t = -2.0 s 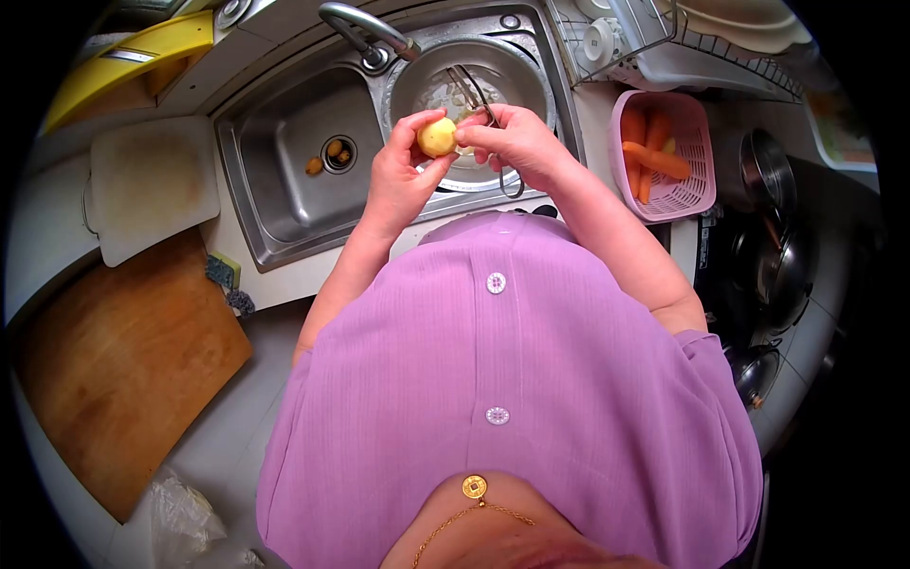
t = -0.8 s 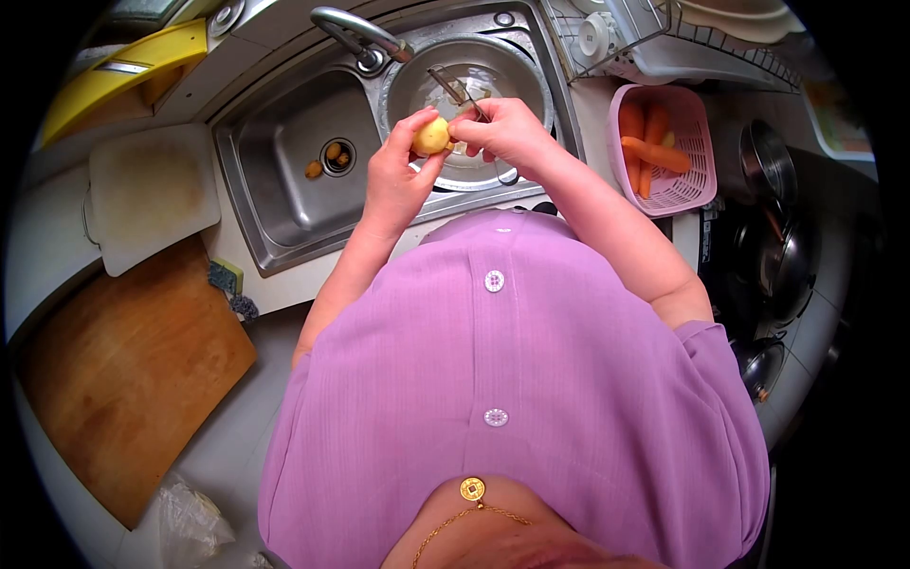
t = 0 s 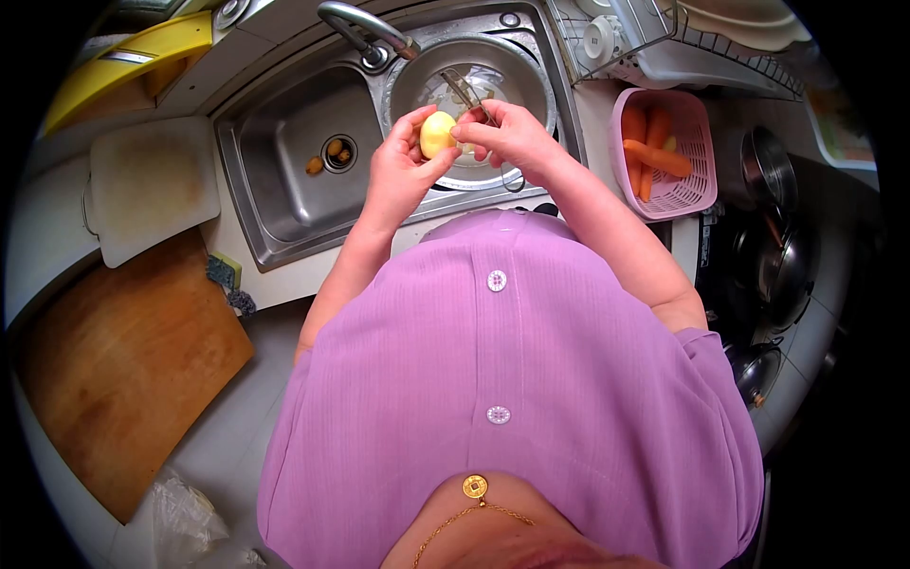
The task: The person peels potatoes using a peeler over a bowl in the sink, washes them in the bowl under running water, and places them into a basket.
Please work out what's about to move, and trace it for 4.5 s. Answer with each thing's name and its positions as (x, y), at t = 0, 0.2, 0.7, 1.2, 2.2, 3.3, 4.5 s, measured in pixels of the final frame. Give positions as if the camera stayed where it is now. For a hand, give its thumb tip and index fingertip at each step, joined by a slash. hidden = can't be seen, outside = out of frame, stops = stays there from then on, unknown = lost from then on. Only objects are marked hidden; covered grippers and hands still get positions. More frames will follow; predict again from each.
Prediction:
metal vegetable peeler: (481, 115) (481, 120) (486, 116) (486, 115) (491, 104) (543, 141) (526, 130)
round peeled potato: (438, 134) (438, 134) (438, 131) (438, 129) (445, 139) (462, 142) (390, 115)
left hand: (456, 150)/(436, 109) (457, 153)/(437, 113) (454, 146)/(434, 108) (451, 146)/(434, 110) (445, 128)/(463, 116) (451, 132)/(451, 125) (394, 90)/(396, 97)
right hand: (456, 133)/(460, 129) (453, 138)/(457, 130) (454, 135)/(459, 126) (459, 131)/(459, 123) (481, 120)/(475, 113) (535, 128)/(529, 134) (525, 134)/(519, 135)

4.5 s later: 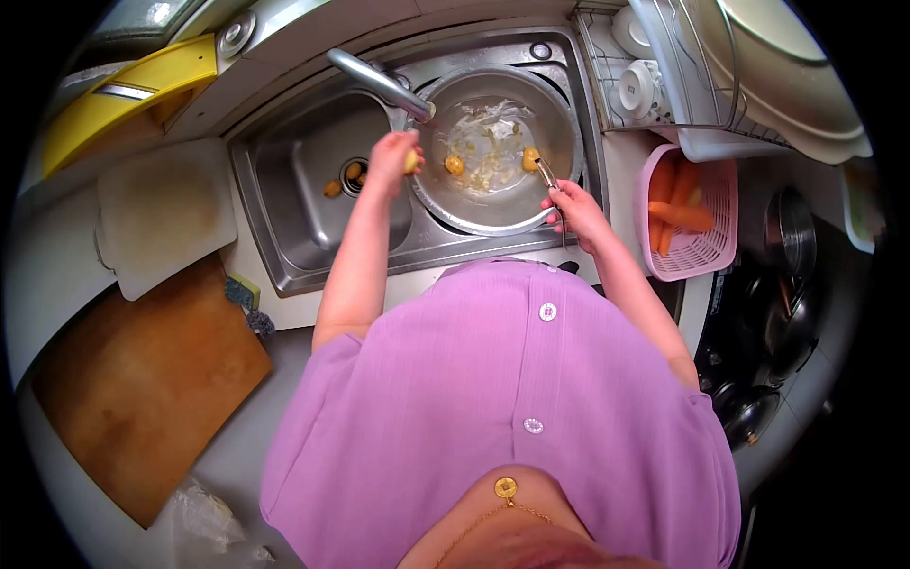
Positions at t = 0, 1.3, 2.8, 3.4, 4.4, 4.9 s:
metal vegetable peeler: (552, 185) (486, 115) (471, 132) hidden (659, 273) (602, 224)
round peeled potato: (411, 159) (461, 127) (464, 128) hidden (705, 187) (705, 187)
oval yellow-brown potato: (530, 159) hidden hidden hidden (532, 161) (520, 177)
left hand: (416, 133)/(417, 138) (450, 105)/(463, 106) (377, 46)/(375, 41) (360, 128)/(353, 121) (518, 166)/(525, 162) (491, 179)/(500, 169)
right hand: (550, 190)/(544, 189) (475, 123)/(481, 109) (437, 142)/(452, 122) (527, 172)/(532, 157) (655, 242)/(656, 224) (598, 236)/(598, 225)

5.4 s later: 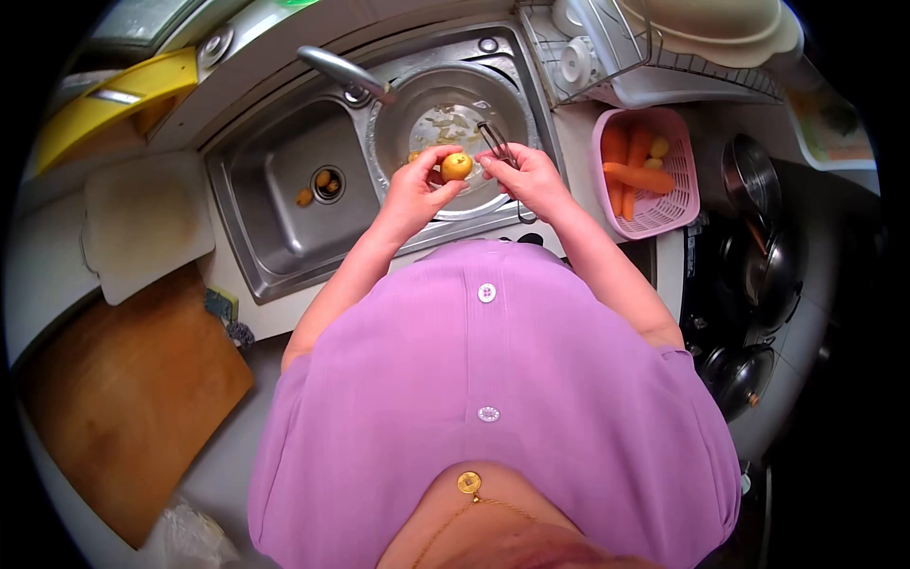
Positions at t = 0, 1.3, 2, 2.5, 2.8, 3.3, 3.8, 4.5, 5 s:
metal vegetable peeler: (508, 159) (438, 177) (455, 161) (424, 180) (454, 168) (425, 181) (426, 175) (419, 189) (439, 172)
oval yellow-brown potato: (455, 166) (412, 192) (418, 195) (417, 194) (412, 190) (416, 191) (421, 191) (413, 183) (417, 184)
left hand: (464, 185)/(459, 155) (388, 170)/(425, 178) (391, 168)/(430, 181) (391, 167)/(421, 181) (383, 166)/(421, 174) (391, 169)/(424, 180) (396, 165)/(422, 170) (390, 163)/(430, 170) (397, 162)/(427, 180)
right hand: (481, 164)/(480, 163) (455, 189)/(439, 167) (466, 171)/(449, 151) (453, 193)/(420, 176) (468, 178)/(450, 156) (454, 196)/(420, 177) (449, 189)/(426, 166) (451, 199)/(418, 179) (457, 182)/(436, 158)

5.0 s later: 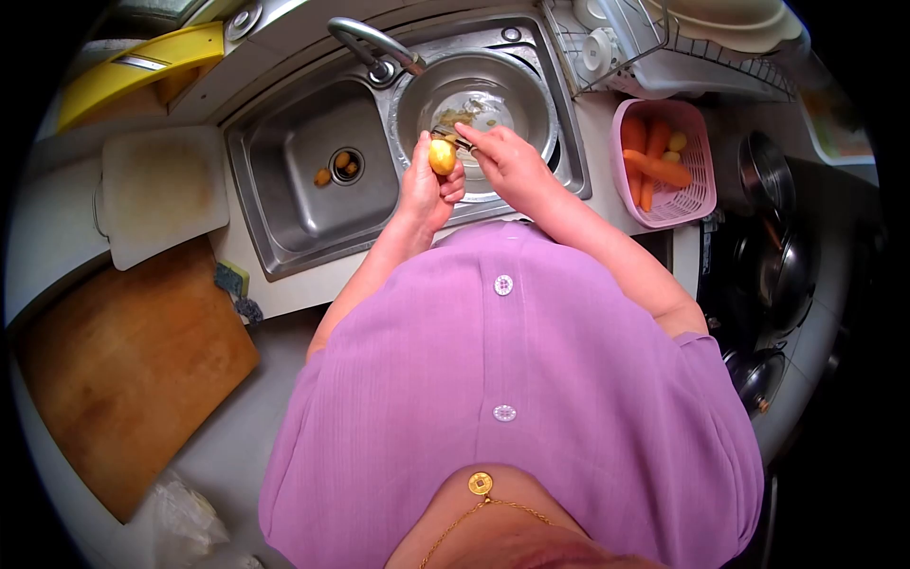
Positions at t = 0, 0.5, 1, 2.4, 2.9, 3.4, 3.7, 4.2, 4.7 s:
metal vegetable peeler: (464, 142) (493, 119) (465, 147) (482, 135) (496, 133) (491, 138) (494, 132) (503, 126) (449, 164)
left hand: (421, 132)/(451, 152) (407, 124)/(458, 135) (459, 166)/(474, 153) (426, 129)/(466, 146) (437, 130)/(472, 147) (444, 130)/(473, 143) (440, 130)/(462, 140) (437, 130)/(464, 147) (424, 132)/(456, 146)
right hand: (480, 154)/(461, 128) (507, 134)/(497, 105) (495, 163)/(472, 134) (502, 153)/(480, 122) (499, 151)/(493, 121) (473, 154)/(479, 147) (475, 151)/(480, 141) (489, 140)/(495, 128) (482, 182)/(453, 158)

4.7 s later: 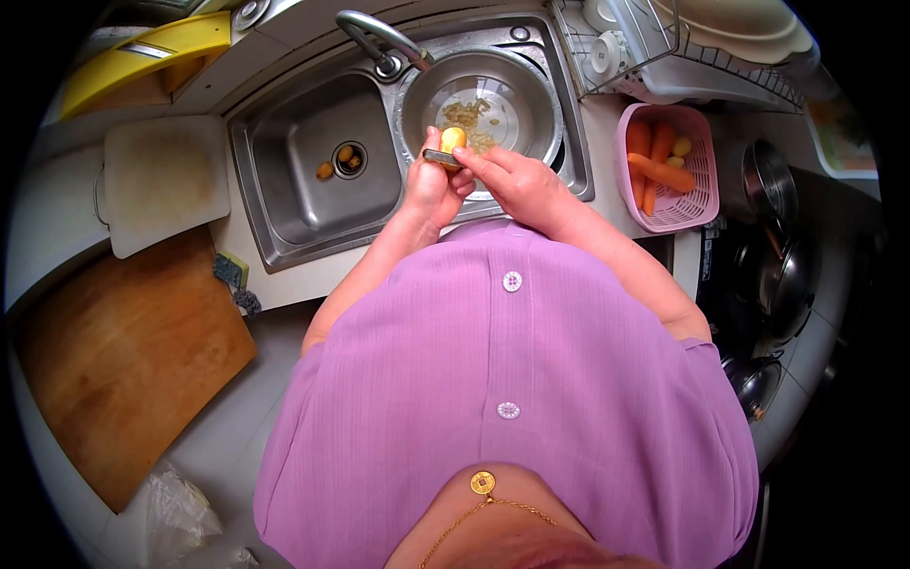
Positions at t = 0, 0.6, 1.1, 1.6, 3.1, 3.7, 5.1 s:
metal vegetable peeler: (454, 161) (460, 151) (500, 139) (465, 155) (469, 154) (490, 135) (495, 143)
oval yellow-brown potato: (452, 147) (453, 150) (469, 160) (455, 154) (457, 150) (469, 157) (467, 159)
left hand: (430, 129)/(461, 143) (428, 125)/(462, 151) (449, 133)/(482, 153) (433, 128)/(468, 144) (438, 128)/(473, 146) (449, 133)/(487, 159) (495, 170)/(493, 161)
right hand: (487, 180)/(458, 155) (496, 168)/(473, 138) (484, 149)/(482, 128) (490, 173)/(474, 151) (504, 173)/(478, 150) (511, 159)/(496, 137) (517, 158)/(505, 129)

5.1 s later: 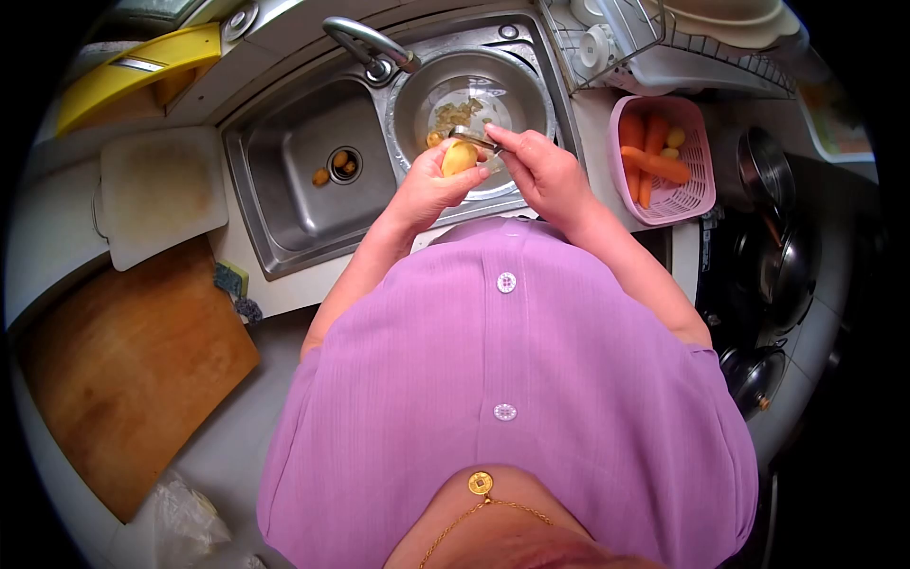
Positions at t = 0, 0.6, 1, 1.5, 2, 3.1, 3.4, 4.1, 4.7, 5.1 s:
metal vegetable peeler: (485, 142) (477, 148) (497, 136) (477, 159) (504, 138) (493, 143) (496, 145) (508, 143) (514, 143) (481, 146)
oval yellow-brown potato: (458, 159) (458, 163) (465, 176) (463, 168) (464, 160) (469, 164) (470, 160) (476, 166) (451, 151) (451, 157)
left hand: (486, 169)/(484, 160) (482, 177)/(482, 163) (493, 196)/(487, 183) (479, 179)/(473, 164) (482, 174)/(467, 152) (490, 175)/(474, 160) (483, 171)/(468, 150) (487, 182)/(469, 159) (468, 156)/(456, 132) (473, 171)/(470, 153)
right hand: (508, 156)/(494, 127) (498, 166)/(482, 140) (508, 159)/(497, 134) (504, 171)/(486, 147) (520, 153)/(510, 131) (514, 160)/(503, 132) (511, 159)/(502, 134) (494, 147)/(488, 140) (509, 146)/(493, 143) (500, 162)/(485, 133)

